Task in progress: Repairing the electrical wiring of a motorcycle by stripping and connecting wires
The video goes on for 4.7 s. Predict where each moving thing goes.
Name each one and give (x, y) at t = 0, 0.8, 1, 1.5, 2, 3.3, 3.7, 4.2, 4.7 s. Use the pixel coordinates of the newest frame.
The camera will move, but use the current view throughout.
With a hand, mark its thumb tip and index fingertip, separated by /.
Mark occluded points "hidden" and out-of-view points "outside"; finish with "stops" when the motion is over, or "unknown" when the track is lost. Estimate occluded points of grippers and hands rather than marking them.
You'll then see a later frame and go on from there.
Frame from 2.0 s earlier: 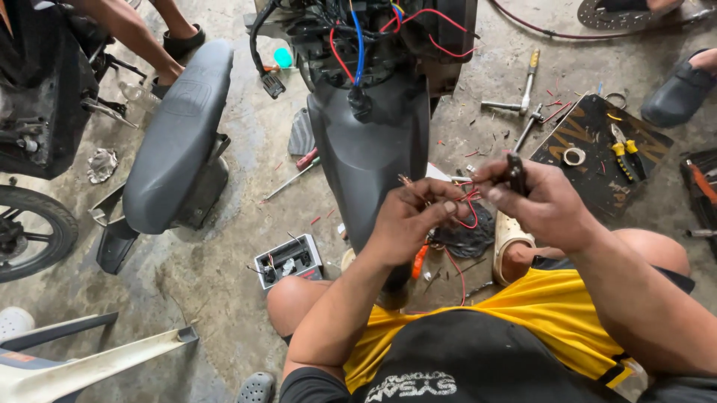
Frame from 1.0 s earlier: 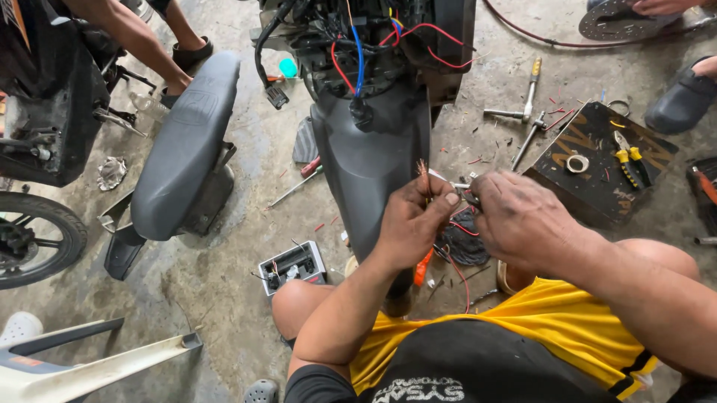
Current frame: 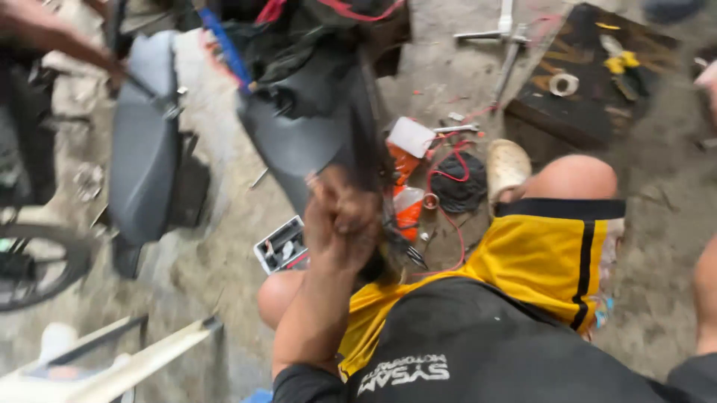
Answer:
black cable with stripped coloured wire ends: (353, 213) (242, 324) (283, 269) (294, 215) (314, 231) (304, 232) stops
left hand: (320, 199)/(340, 203) (172, 340)/(238, 316) (154, 360)/(194, 228) (291, 243)/(302, 231) (328, 259)/(330, 244) (320, 237)/(318, 224) (327, 238)/(321, 230) (328, 241)/(320, 233) (321, 243)/(313, 235)
right hand: (636, 227)/(644, 228) (414, 293)/(364, 260) (371, 298)/(344, 253) (345, 262)/(327, 231) (307, 239)/(304, 234) (307, 228)/(303, 225) (302, 231)/(301, 230) (302, 233)/(307, 239) (317, 221)/(317, 220)

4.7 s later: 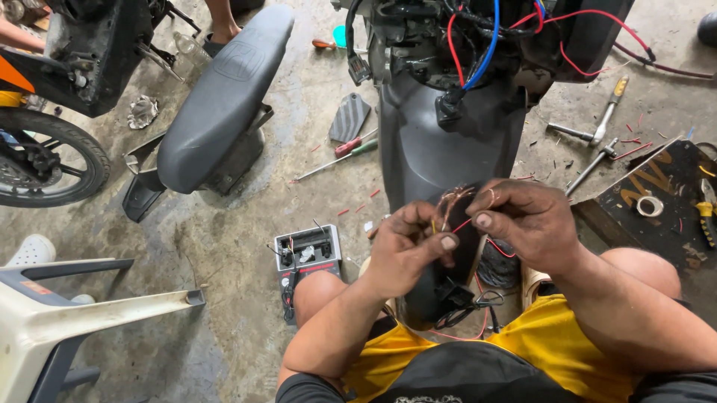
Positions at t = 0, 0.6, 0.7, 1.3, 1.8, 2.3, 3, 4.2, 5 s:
black cable with stripped coloured wire ends: (446, 227) (442, 229) (444, 232) (443, 228) (453, 232) (466, 246) (461, 236) (466, 233) (481, 178)
left hand: (452, 241)/(442, 230) (451, 237)/(448, 238) (455, 240)/(451, 242) (451, 234)/(450, 234) (457, 236)/(455, 232) (466, 242)/(464, 235) (459, 237)/(458, 234) (463, 240)/(460, 234) (478, 190)/(474, 183)
right hand: (476, 215)/(473, 215) (486, 257)/(484, 203) (474, 249)/(474, 223) (475, 249)/(467, 217) (492, 249)/(478, 218) (485, 233)/(489, 247) (485, 255)/(486, 208) (480, 238)/(477, 231) (505, 205)/(502, 192)

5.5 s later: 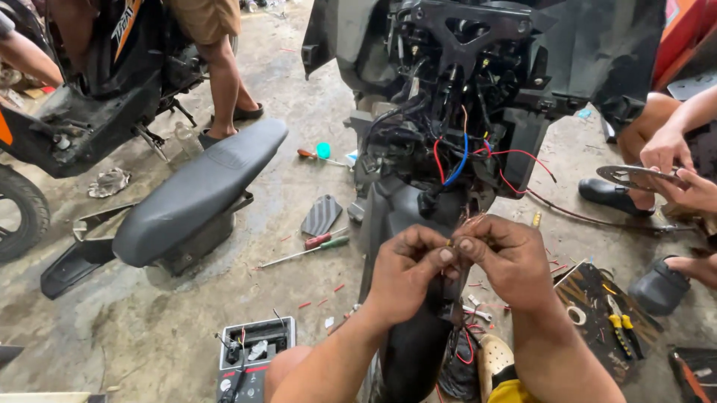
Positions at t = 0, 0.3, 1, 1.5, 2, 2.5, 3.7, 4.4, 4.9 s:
black cable with stripped coloured wire ends: (454, 238) (433, 231) (431, 249) (430, 250) (433, 257) (450, 273) (452, 277) (451, 272) (458, 277)
left hand: (457, 254)/(454, 249) (435, 243)/(427, 232) (452, 259)/(450, 259) (450, 263)/(449, 262) (451, 268)/(450, 270) (450, 275)/(449, 270) (456, 281)/(448, 282) (458, 284)/(455, 284) (464, 289)/(459, 289)
right hand: (457, 237)/(456, 243) (460, 238)/(459, 234) (461, 258)/(464, 258) (461, 264)/(461, 256) (460, 274)/(460, 260) (469, 278)/(472, 279) (475, 280)/(483, 282) (474, 288)/(478, 273) (481, 296)/(486, 275)

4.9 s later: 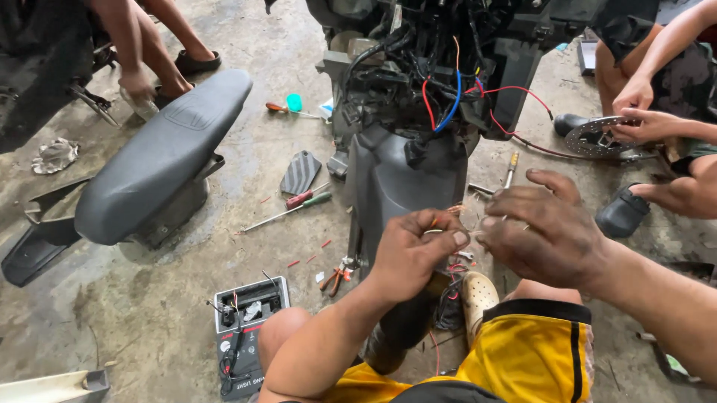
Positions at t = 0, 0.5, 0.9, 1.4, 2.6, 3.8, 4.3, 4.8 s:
black cable with stripped coloured wire ends: (457, 227) (466, 233) (477, 242) (476, 234) hidden (548, 307) (531, 289) (549, 316)
left hand: (465, 239)/(458, 239) (471, 244)/(467, 238) (482, 249)/(479, 243) (477, 240)/(476, 236) unknown
right hand: (481, 245)/(488, 224) (493, 250)/(496, 226) (502, 247)/(516, 253) (497, 241)/(500, 252) unknown

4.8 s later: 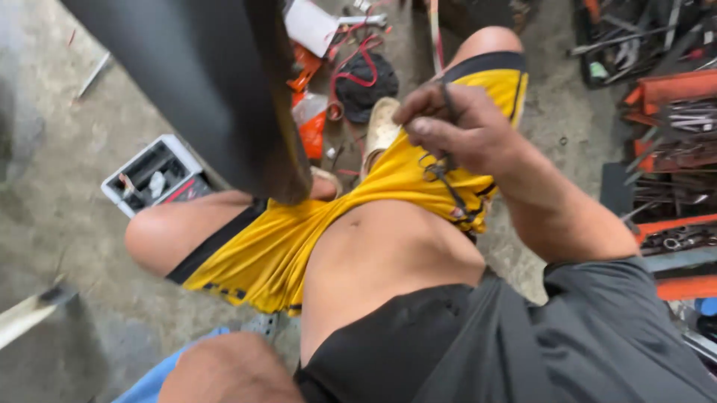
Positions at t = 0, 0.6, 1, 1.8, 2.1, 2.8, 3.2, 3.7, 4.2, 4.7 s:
black cable with stripped coloured wire ends: (446, 101) (393, 104) (258, 42) (209, 82) (257, 65) (244, 67) (237, 75) (250, 82) (254, 78) (275, 95)
left hand: (272, 378)/(276, 362) (346, 203)/(344, 160) (276, 71)/(287, 47) outside/(196, 12) (259, 44)/(268, 44) (237, 66)/(226, 49) (262, 80)/(255, 67) (273, 68)/(271, 62) (276, 61)/(273, 64) (290, 79)/(288, 78)
right hand: (414, 122)/(401, 113) (363, 128)/(365, 123) (333, 72)/(321, 46) (282, 146)/(267, 132) (228, 6)/(239, 4) (307, 39)/(325, 27) (239, 52)/(293, 62) (276, 74)/(278, 62) (289, 57)/(255, 61) (310, 89)/(265, 20)

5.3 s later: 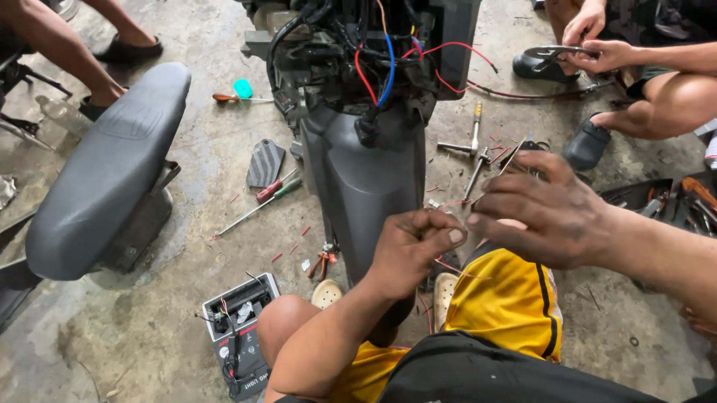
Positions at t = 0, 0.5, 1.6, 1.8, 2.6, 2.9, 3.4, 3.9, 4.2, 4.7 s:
black cable with stripped coloured wire ends: (450, 241) (451, 247) (453, 247) (464, 249) (483, 244) (428, 202) (464, 213) (451, 214) (467, 221) (457, 217)
left hand: (462, 236)/(458, 234) (462, 239)/(459, 238) (453, 244)/(457, 248) (474, 255)/(476, 254) (476, 248)/(477, 235) (454, 217)/(446, 222) (468, 220)/(465, 210) (460, 220)/(454, 221) (462, 219)/(460, 222) (466, 216)/(462, 211)
right hand: (494, 226)/(477, 221) (494, 242)/(483, 212) (475, 242)/(475, 245) (489, 237)/(487, 239) (502, 242)/(502, 245) (515, 206)/(509, 189) (477, 204)/(487, 214) (483, 222)/(479, 218) (476, 212)/(479, 228) (473, 210)/(477, 216)

